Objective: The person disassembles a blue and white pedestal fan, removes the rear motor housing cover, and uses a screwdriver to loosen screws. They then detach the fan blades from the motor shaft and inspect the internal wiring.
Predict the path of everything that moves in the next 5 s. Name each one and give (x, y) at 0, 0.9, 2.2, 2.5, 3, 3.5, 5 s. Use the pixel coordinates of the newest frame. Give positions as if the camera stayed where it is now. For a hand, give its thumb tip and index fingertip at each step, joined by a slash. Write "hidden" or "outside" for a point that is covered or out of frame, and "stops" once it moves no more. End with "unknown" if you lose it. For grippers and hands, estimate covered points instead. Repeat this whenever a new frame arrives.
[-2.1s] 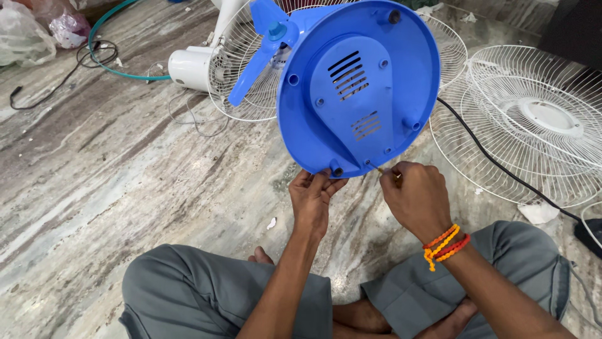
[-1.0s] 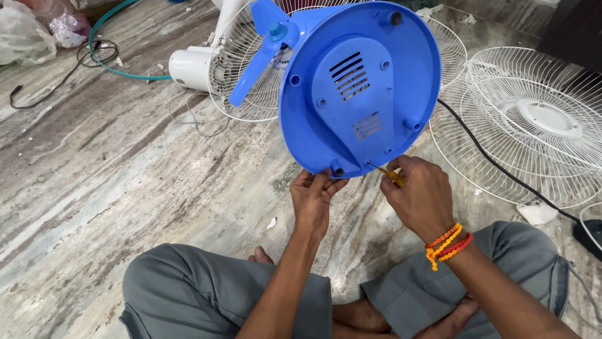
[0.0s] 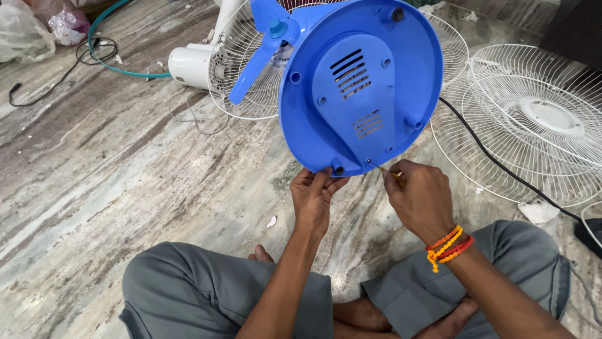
round blue fan base: (360, 88) (361, 88) (361, 87) (374, 88) (392, 97) (398, 98) (434, 94)
yellow-handled screwdriver: (391, 173) (393, 173) (393, 169) (407, 168) (408, 175) (421, 177) (495, 195)
white fan with blue blades: (278, 56) (278, 56) (278, 56) (282, 61) (292, 99) stops
left hand: (327, 166)/(333, 161) (326, 167)/(332, 162) (329, 167)/(332, 161) (333, 172)/(339, 168) (340, 170)/(346, 174) (348, 173)/(357, 177) (377, 171)/(385, 176)
right hand: (386, 172)/(391, 174) (385, 171)/(394, 174) (395, 175)/(398, 175) (390, 172)/(404, 173) (391, 177)/(403, 180) (404, 180)/(416, 180) (454, 182)/(458, 191)

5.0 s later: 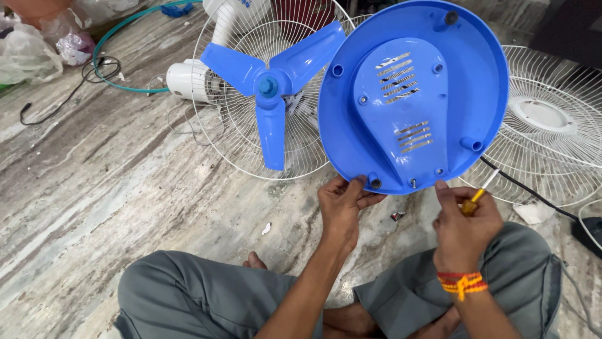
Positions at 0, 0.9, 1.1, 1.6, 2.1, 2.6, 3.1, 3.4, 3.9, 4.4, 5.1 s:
round blue fan base: (414, 97) (415, 99) (409, 90) (424, 85) (428, 90) (493, 85) (509, 104) (532, 94) (536, 104) (553, 101) (553, 101)
yellow-handled screwdriver: (478, 196) (463, 189) (475, 188) (425, 189) (469, 182) (553, 169) (593, 169) outside (570, 152) (538, 150) (437, 161)
white fan with blue blades: (288, 105) (288, 105) (288, 105) (288, 105) (288, 105) (288, 105) (288, 105) (288, 105) (287, 105) (290, 104) (307, 103)
left hand: (362, 174)/(370, 179) (364, 176)/(373, 177) (360, 170)/(369, 170) (364, 165)/(373, 165) (372, 165)/(382, 166) (423, 151)/(432, 154) (417, 159)/(417, 153) (373, 162)/(365, 152) (366, 166)/(349, 144) (362, 156)/(348, 128) (357, 139)/(351, 115)
right hand: (438, 184)/(442, 193) (443, 193)/(441, 194) (458, 191)/(450, 191) (419, 197)/(419, 196) (458, 172)/(448, 181) (524, 158)/(525, 171) (556, 158)/(552, 170) (571, 139)/(564, 148) (569, 131)/(563, 138) (510, 145)/(508, 153) (447, 123)/(424, 137)

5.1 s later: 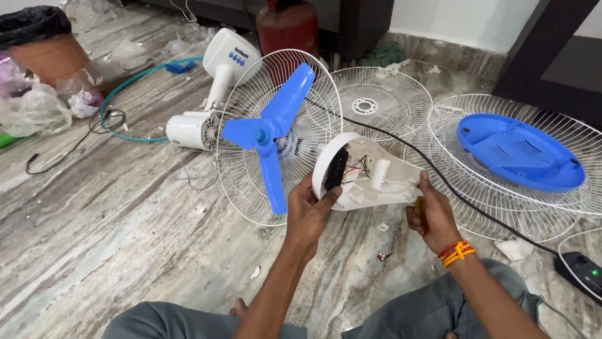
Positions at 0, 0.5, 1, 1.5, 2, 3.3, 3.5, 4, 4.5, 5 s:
yellow-handled screwdriver: (420, 207) (432, 193) (436, 204) (412, 196) (412, 205) (362, 133) (358, 133) (357, 133) (356, 128) (343, 120)
white fan with blue blades: (301, 150) (300, 148) (308, 148) (308, 138) (307, 136) (309, 141) stops
left hand: (341, 190)/(335, 168) (335, 194)/(332, 172) (323, 175)/(322, 160) (315, 165)/(307, 148) (324, 182)/(304, 160) (324, 189)/(309, 167) (325, 191)/(308, 166) (326, 191)/(309, 166) (329, 193)/(311, 168) (336, 193)/(315, 170)
right hand: (425, 172)/(406, 184) (415, 192)/(423, 191) (412, 201)/(428, 199) (388, 193)/(409, 192) (394, 206)/(399, 197) (365, 136)/(364, 129) (362, 134)/(361, 130) (360, 133)/(361, 129) (357, 126)/(361, 125) (343, 120)/(349, 121)

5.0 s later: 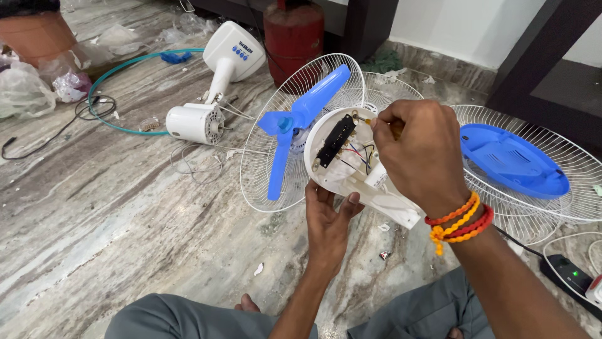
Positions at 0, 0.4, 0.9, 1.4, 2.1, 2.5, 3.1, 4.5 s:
yellow-handled screwdriver: (374, 123) (376, 124) (389, 123) (391, 121) (387, 124) (394, 122) (393, 124) (388, 126)
right hand: (375, 123)/(379, 124) (378, 126)/(382, 130) (377, 124)/(386, 117) (385, 119)/(391, 120) (385, 118)/(400, 129) (385, 124)/(392, 121) (381, 122)/(397, 126) (385, 120)/(398, 129)

